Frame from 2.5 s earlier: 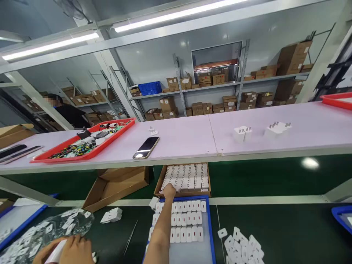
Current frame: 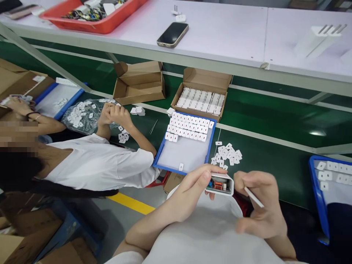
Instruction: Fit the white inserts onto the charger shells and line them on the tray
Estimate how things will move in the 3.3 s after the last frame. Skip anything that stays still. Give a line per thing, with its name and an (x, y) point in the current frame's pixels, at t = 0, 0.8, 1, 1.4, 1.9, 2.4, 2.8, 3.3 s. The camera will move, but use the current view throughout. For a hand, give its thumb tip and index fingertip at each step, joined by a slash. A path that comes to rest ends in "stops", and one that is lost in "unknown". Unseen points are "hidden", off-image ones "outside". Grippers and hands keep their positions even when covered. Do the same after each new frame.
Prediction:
white charger shell: (219, 184) (221, 189) (210, 187) (202, 180) (202, 177) (201, 182) (196, 181) (191, 180)
white slotted insert: (254, 197) (241, 198) (215, 191) (202, 183) (202, 182) (202, 186) (196, 184) (190, 183)
left hand: (210, 170)/(227, 174) (207, 174)/(228, 177) (200, 172)/(224, 176) (195, 169)/(217, 173) (195, 174)/(212, 168) (196, 177)/(214, 172) (186, 173)/(204, 173) (181, 170)/(198, 175)
right hand: (238, 218)/(240, 181) (240, 202)/(241, 195) (218, 197)/(215, 199) (214, 195)/(202, 188) (213, 186)/(210, 166) (211, 187)/(208, 176) (205, 184)/(202, 177) (197, 177)/(196, 177)

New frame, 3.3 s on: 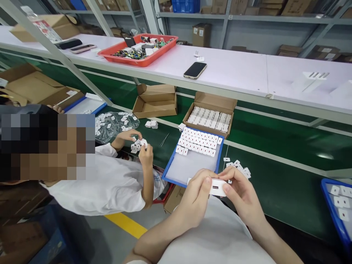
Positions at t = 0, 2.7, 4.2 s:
white charger shell: (218, 186) (173, 188) (163, 223)
white slotted insert: (217, 188) (173, 191) (163, 228)
thin metal tool: (164, 139) hidden (239, 228)
left hand: (210, 176)/(221, 183) (169, 183)/(181, 178) (147, 223)/(177, 207)

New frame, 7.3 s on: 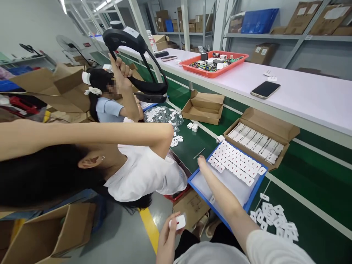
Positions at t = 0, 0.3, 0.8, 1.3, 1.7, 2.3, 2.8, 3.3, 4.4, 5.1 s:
white charger shell: (178, 222) (204, 207) (240, 231) (250, 247) (250, 254) (249, 243) (258, 259) outside (256, 203) (258, 176)
white slotted insert: (178, 223) (204, 210) (239, 234) (248, 252) (248, 260) (249, 243) outside hidden (256, 204) (258, 176)
left hand: (175, 218)/(180, 215) (201, 203)/(205, 202) (235, 222)/(242, 221) (244, 239)/(254, 239) (245, 246)/(254, 244) (245, 227)/(254, 237) (247, 261)/(264, 253) outside/(265, 252) (254, 204)/(250, 200) (222, 199)/(215, 193)

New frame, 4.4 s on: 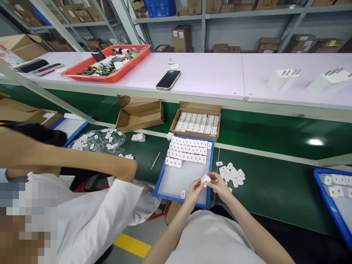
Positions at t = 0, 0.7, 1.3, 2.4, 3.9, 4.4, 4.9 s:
white charger shell: (206, 180) (209, 152) stops
white slotted insert: (206, 180) (209, 152) stops
left hand: (204, 182)/(205, 178) (184, 193)/(181, 190) (182, 191)/(181, 189) (176, 200)/(179, 201) unknown
right hand: (206, 182)/(208, 175) (209, 152)/(210, 154) (208, 152)/(210, 152) (210, 126)/(212, 126) unknown

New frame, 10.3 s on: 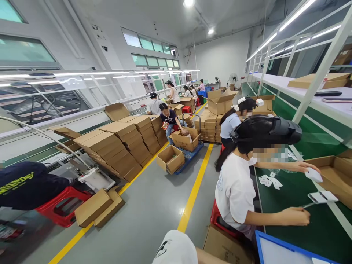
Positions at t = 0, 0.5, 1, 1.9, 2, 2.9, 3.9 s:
left hand: (328, 220)/(340, 232) (350, 256)/outside outside outside outside unknown

